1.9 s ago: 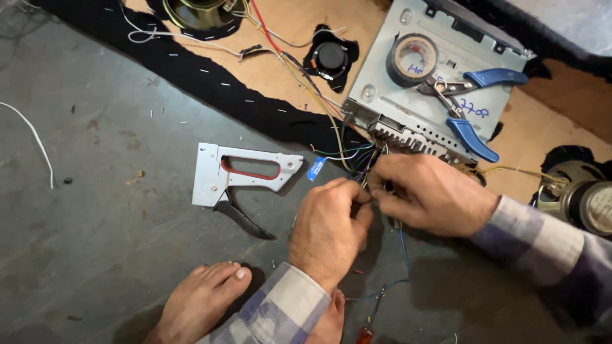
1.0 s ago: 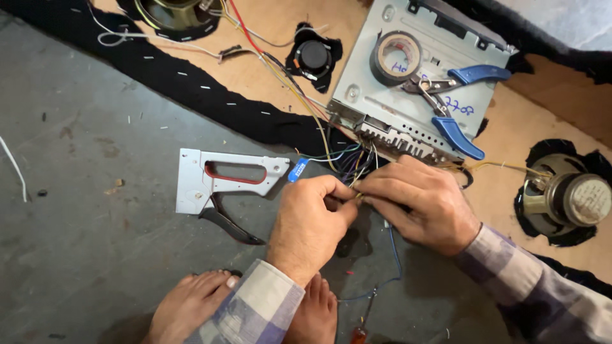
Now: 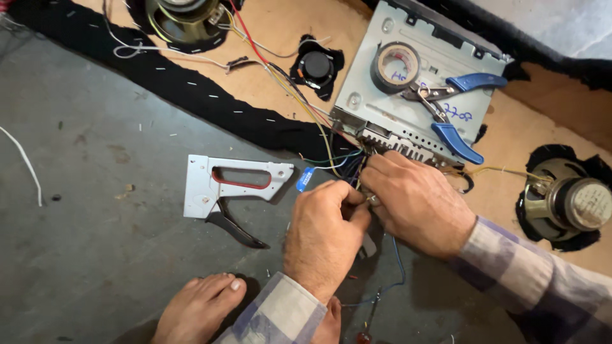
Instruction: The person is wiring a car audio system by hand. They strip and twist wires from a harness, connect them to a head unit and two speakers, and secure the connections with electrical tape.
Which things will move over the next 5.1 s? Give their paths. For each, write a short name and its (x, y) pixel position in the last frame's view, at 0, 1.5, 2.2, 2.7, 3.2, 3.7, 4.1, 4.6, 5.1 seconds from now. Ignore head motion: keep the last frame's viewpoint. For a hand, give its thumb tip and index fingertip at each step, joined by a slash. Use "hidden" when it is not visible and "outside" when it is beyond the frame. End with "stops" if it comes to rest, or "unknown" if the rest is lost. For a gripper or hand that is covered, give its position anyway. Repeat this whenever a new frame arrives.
white and yellow wire bunch: (363, 189) (372, 204) (371, 207) (368, 205) (365, 193) (374, 209) (377, 207) (377, 206) (374, 202)
left hand: (366, 205)/(359, 201) (367, 212)/(365, 214) (366, 218)/(363, 215) (365, 215)/(361, 210) (367, 225)/(358, 219) (367, 217)/(365, 212) (369, 216)/(370, 214) (370, 214)/(369, 213) (366, 213)/(362, 210)
right hand: (374, 204)/(370, 188) (382, 214)/(377, 202) (381, 211)/(373, 211) (377, 208)/(371, 207) (369, 197)/(367, 199) (390, 210)/(371, 201) (388, 209)/(372, 199) (382, 211)/(375, 207) (374, 217)/(375, 216)

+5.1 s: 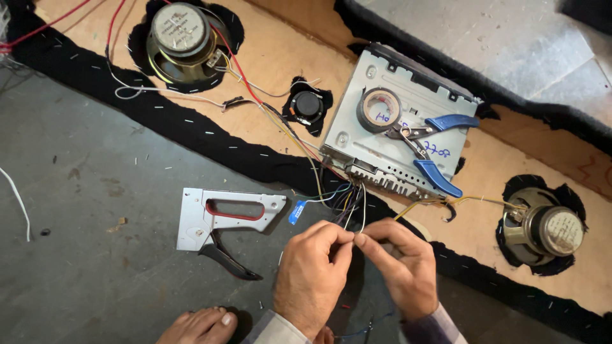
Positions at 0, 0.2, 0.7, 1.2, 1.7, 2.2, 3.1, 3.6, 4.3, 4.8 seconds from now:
black electrical tape roll: (379, 109) (379, 109) (379, 109) (390, 97) (409, 125) (433, 124) (510, 73) (458, 28) (428, 139) (390, 99)
white and yellow wire bunch: (361, 229) (361, 234) (348, 224) hidden hidden hidden hidden hidden (369, 231) (369, 231)
left hand: (353, 241)/(349, 238) (355, 241)/(351, 235) (349, 234)/(352, 226) (380, 119)/(371, 110) (378, 146)/(381, 138) (413, 169)/(411, 146) (466, 166)/(398, 109) (409, 32)/(387, 7) (385, 187)/(362, 165) (382, 125)/(372, 105)
right hand: (361, 243)/(362, 242) (372, 246)/(365, 235) (359, 224)/(360, 225) (387, 176)/(388, 166) (425, 162)/(434, 144) (440, 145)/(438, 141) (417, 155)/(409, 89) (399, 50)/(385, 32) (421, 213)/(419, 205) (497, 336)/(495, 327)

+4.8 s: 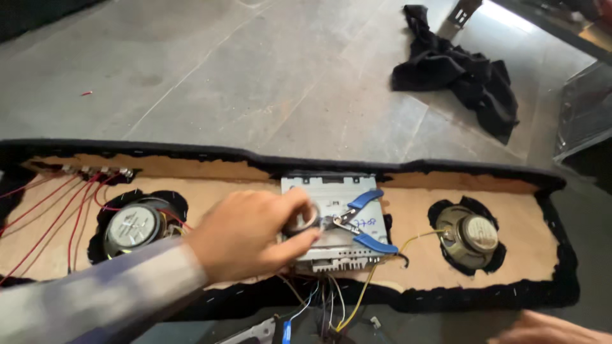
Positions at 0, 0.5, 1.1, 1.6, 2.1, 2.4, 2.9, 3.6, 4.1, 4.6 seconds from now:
black electrical tape roll: (303, 216) (300, 201) stops
white and yellow wire bunch: (340, 321) (340, 321) (329, 312) (337, 309) (347, 311) (345, 312) (356, 320) (344, 316) (348, 321) (344, 325)
short strip of black tape: hidden outside hidden hidden hidden hidden (393, 304) (368, 325) (352, 327) (348, 332)
left hand: (307, 235)/(294, 221) (343, 248)/(341, 240) outside/(322, 330) (325, 318)/(311, 295) (332, 317)/(330, 296) (344, 320)/(350, 307) (347, 319)/(351, 308) (341, 319)/(339, 311) (335, 327)/(339, 309) (330, 334)/(336, 318)
right hand: outside/(489, 339) (410, 335)/(407, 334) (329, 317)/(328, 326) (339, 300)/(336, 309) (346, 298)/(345, 307) (344, 302)/(342, 312) (393, 316)/(389, 297) (380, 339)/(379, 303) (358, 331)/(369, 268) (352, 333)/(350, 263)

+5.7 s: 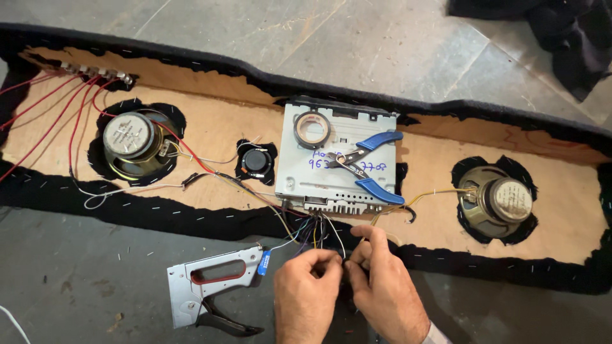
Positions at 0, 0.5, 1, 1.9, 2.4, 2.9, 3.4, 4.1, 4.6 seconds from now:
short strip of black tape: (345, 267) hidden hidden (336, 257) (350, 263) hidden hidden (347, 260) hidden
left hand: (338, 260)/(335, 259) (354, 262)/(341, 264) (340, 249)/(336, 253) (337, 269)/(289, 237) (344, 268)/(338, 253) (344, 252)/(336, 256) (334, 262)/(332, 253) (341, 268)/(331, 249) (348, 252)/(338, 257)
right hand: (351, 267)/(355, 227) (360, 269)/(350, 221) (356, 285)/(354, 266) (324, 261)/(334, 260) (363, 263)/(350, 262) (358, 248)/(348, 248) (346, 276)/(342, 263) (359, 260)/(348, 259) (352, 250)/(344, 251)

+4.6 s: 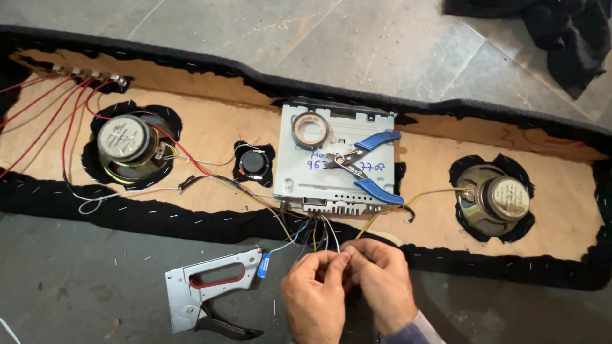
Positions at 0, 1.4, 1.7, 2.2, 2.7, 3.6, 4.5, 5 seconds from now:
white and yellow wire bunch: (343, 249) (346, 250) (345, 248) (341, 254) (342, 247) (341, 248) (340, 244) (330, 249)
left hand: (346, 252)/(337, 257) (348, 263)/(336, 257) (349, 250)/(344, 259) (334, 255)/(333, 257) (337, 269)/(304, 239) (335, 251)/(331, 251) (339, 265)/(312, 244) (298, 162)/(301, 145)
right hand: (351, 250)/(343, 251) (354, 257)/(346, 258) (349, 252)/(343, 253) (352, 273)/(346, 263) (321, 259)/(332, 262) (349, 266)/(344, 256) (339, 254)/(334, 254) (335, 248)/(336, 250)

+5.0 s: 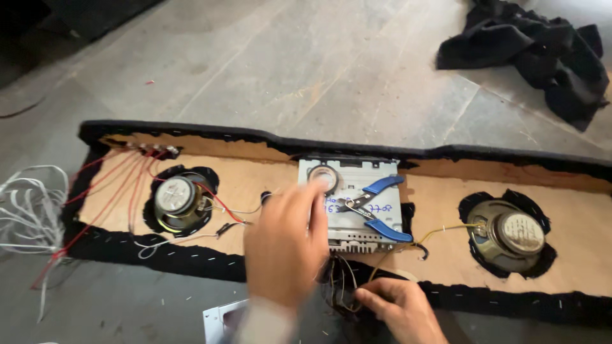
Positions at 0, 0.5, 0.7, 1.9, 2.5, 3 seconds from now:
black electrical tape roll: (323, 179) (342, 183) (350, 174) (364, 178) (361, 173) (319, 155)
left hand: (316, 210)/(317, 196) (331, 199)/(333, 189) (351, 188)/(353, 177) (361, 186)/(369, 183) (360, 190)/(364, 178) (327, 178)/(323, 161)
right hand: (361, 291)/(362, 294) (372, 208)/(372, 170) (361, 190)/(357, 159) (379, 197)/(391, 170) (368, 199)/(364, 201) (384, 216)/(381, 233)

